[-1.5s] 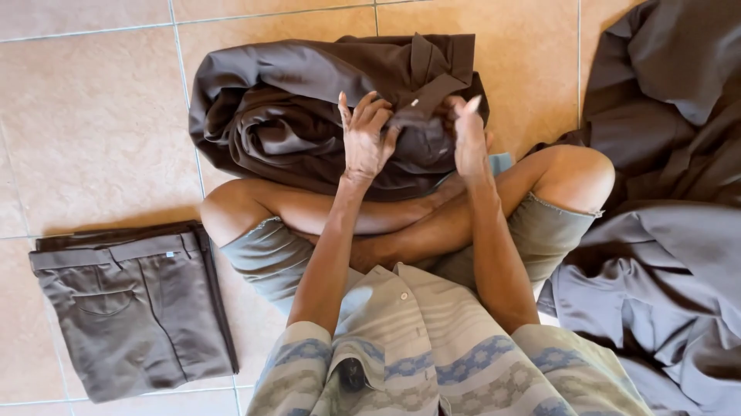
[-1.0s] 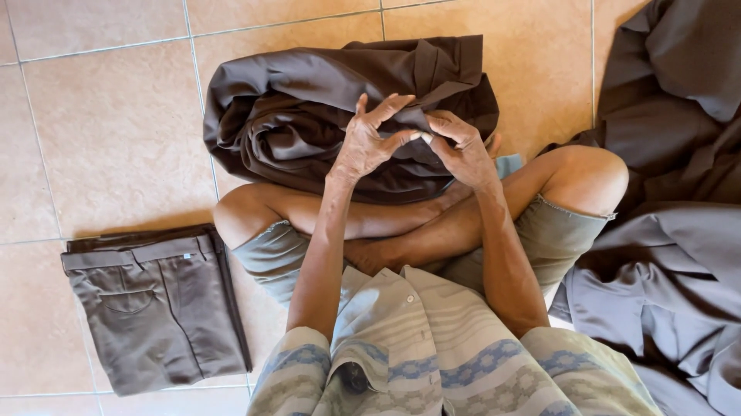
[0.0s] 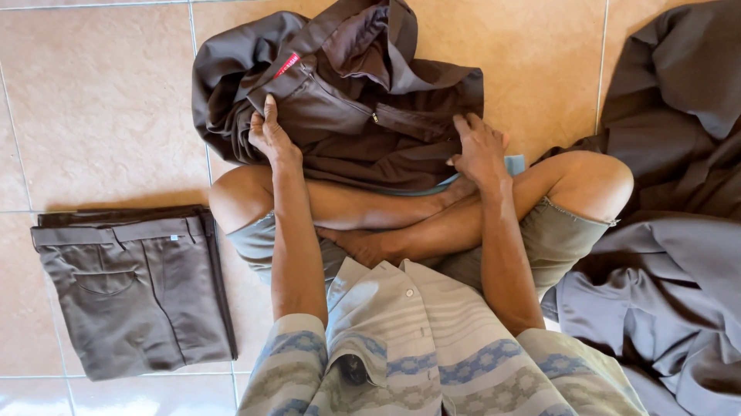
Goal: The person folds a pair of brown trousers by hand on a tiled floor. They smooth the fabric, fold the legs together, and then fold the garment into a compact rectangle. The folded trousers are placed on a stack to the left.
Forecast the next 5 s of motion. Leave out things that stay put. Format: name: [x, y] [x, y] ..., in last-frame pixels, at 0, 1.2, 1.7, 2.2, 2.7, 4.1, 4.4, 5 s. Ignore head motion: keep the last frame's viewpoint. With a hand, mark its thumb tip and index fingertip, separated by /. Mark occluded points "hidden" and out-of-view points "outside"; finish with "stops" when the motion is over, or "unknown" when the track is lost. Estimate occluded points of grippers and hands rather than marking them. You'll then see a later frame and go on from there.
brown trousers: [342, 116] [340, 109] [365, 103] [340, 99] [324, 110] [366, 83] [409, 81] [410, 94]
left hand: [268, 99]/[269, 102] [266, 88]/[268, 95] [360, 39]/[352, 31] [440, 89]/[440, 72] [413, 95]/[407, 70] [209, 60]/[204, 67] [172, 90]/[173, 102] [181, 120]/[173, 129]
right hand: [449, 161]/[455, 116] [463, 126]/[450, 120] [452, 124]/[453, 92] [451, 110]/[458, 98] [438, 82]/[436, 58] [359, 155]/[348, 138] [608, 93]/[629, 79] [450, 115]/[475, 109]

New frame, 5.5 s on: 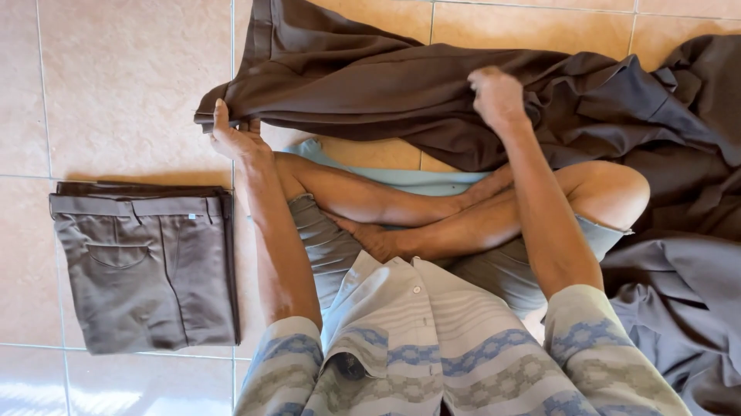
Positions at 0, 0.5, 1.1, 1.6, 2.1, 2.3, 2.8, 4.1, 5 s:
brown trousers: [440, 95] [446, 95] [450, 93] [450, 94] [451, 94] [449, 92] [441, 97] [408, 94] [384, 105]
left hand: [220, 102]/[219, 103] [221, 101]/[221, 102] [223, 100]/[223, 102] [222, 100]/[221, 102] [220, 102]/[220, 102] [221, 101]/[221, 103] [222, 103]/[222, 106] [324, 47]/[337, 26] [239, 64]/[241, 52]
right hand: [483, 94]/[470, 83] [466, 103]/[478, 82] [490, 102]/[473, 83] [497, 79]/[496, 81] [521, 82]/[505, 79] [492, 101]/[477, 97] [500, 81]/[502, 80] [460, 106]/[464, 101] [457, 101]/[472, 102]

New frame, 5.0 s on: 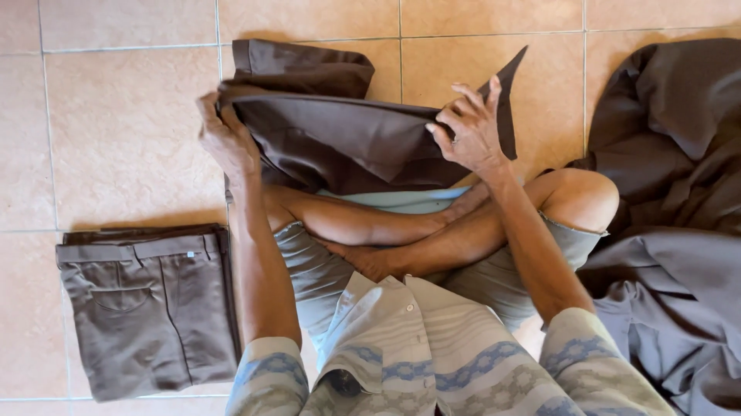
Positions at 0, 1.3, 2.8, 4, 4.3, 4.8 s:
brown trousers: [359, 133] [376, 116] [366, 124] [347, 101] [350, 107] [344, 107]
left hand: [222, 110]/[223, 99] [236, 133]/[236, 128] [271, 128]/[261, 119] [334, 156]/[312, 122] [343, 155]/[323, 125] [305, 133]/[289, 107]
right hand: [427, 123]/[441, 123] [496, 89]/[505, 91] [495, 106]/[490, 96] [501, 105]/[525, 91] [509, 125]/[523, 111] [503, 117]/[514, 114]

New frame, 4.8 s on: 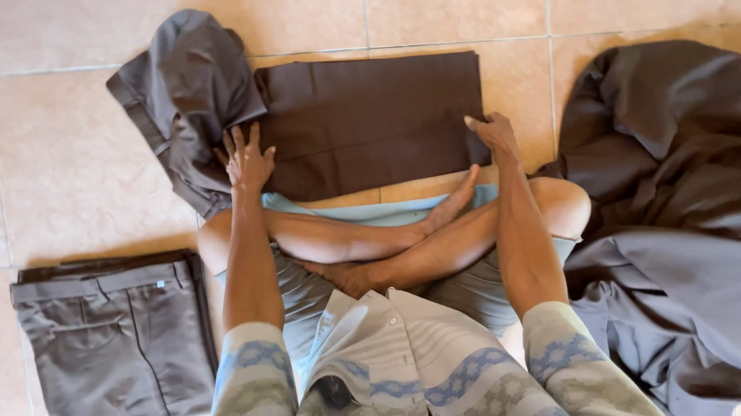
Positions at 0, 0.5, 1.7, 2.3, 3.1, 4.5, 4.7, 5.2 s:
brown trousers: [313, 121] [310, 121] [318, 116] [349, 104] [350, 104] [307, 106] [310, 108] [314, 107]
left hand: [275, 150]/[255, 124] [295, 152]/[275, 128] [358, 183]/[349, 163] [278, 164]/[288, 174] [257, 146]/[214, 143] [336, 148]/[325, 142] [342, 144]/[334, 144] [344, 144]/[344, 124]
right hand: [473, 124]/[483, 120] [480, 120]/[490, 119] [481, 101]/[495, 95] [415, 143]/[437, 113] [417, 145]/[438, 114] [475, 105]/[489, 101] [483, 103]/[486, 109] [477, 104]/[487, 109]

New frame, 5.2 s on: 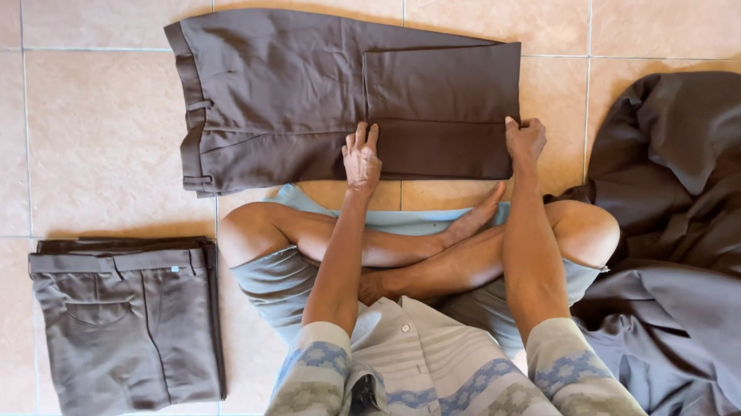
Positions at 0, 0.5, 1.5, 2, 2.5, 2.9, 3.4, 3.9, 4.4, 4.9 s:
left hand: [372, 147]/[375, 127] [382, 165]/[378, 143] [424, 187]/[421, 194] [326, 126]/[318, 129] [277, 147]/[273, 151] [306, 139]/[292, 116] [317, 137]/[294, 120] [317, 135]/[293, 118] [316, 134]/[291, 117] [336, 159]/[289, 147]
right hand: [509, 120]/[519, 125] [526, 118]/[531, 119] [452, 126]/[459, 128] [455, 138]/[454, 142] [417, 144]/[432, 147] [397, 140]/[420, 115] [407, 136]/[421, 110] [375, 88]/[384, 57] [375, 142]/[397, 107] [377, 169]/[395, 135]

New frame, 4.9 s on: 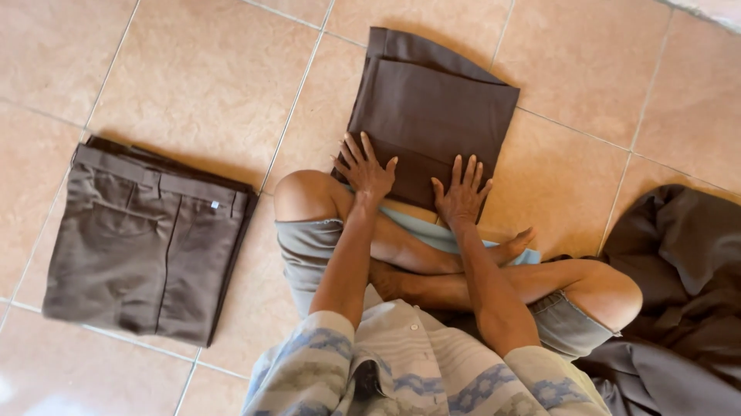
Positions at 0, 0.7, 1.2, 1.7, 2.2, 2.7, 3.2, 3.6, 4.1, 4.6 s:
brown trousers: [428, 125] [434, 122] [458, 129] [451, 127] [429, 116] [441, 128] [459, 134] [462, 129] [457, 127] [455, 128]
left hand: [396, 159]/[361, 132] [365, 153]/[346, 148] [411, 178]/[414, 164] [470, 238]/[473, 208] [386, 196]/[384, 199] [387, 168]/[376, 156] [421, 194]/[401, 186] [367, 120]/[356, 115] [379, 95]/[370, 85] [367, 91]/[349, 89]
right hand: [432, 180]/[459, 155] [434, 178]/[460, 158] [398, 142]/[420, 149] [432, 97]/[451, 73] [491, 143]/[499, 134] [497, 169]/[511, 172] [473, 166]/[508, 150] [443, 169]/[472, 151] stops

